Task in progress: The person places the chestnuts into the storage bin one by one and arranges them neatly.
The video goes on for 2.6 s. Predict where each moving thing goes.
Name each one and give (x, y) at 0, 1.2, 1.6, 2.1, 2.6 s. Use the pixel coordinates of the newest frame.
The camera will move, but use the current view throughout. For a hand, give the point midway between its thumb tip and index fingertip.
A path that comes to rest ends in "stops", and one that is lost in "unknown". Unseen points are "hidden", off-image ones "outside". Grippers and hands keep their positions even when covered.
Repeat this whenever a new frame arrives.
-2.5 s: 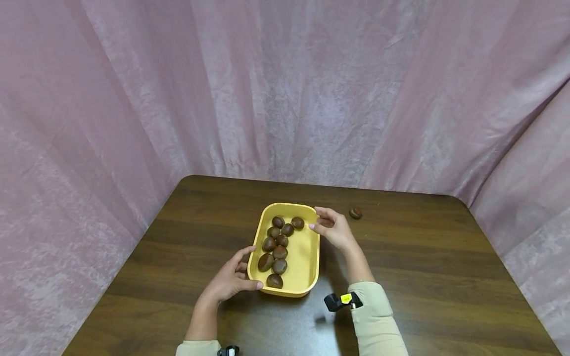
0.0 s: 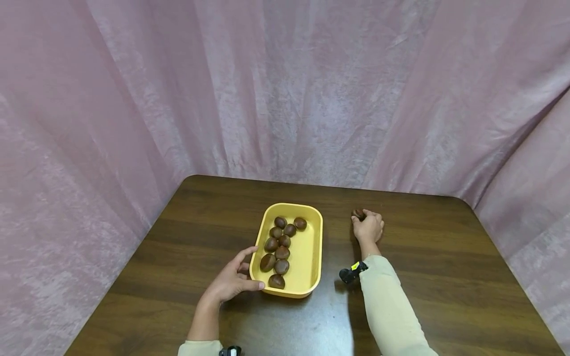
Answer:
brown chestnut: (358, 214) (352, 225) (340, 226) (325, 229) (304, 228)
right hand: (355, 213) (349, 227) (337, 229) (324, 230) (305, 230)

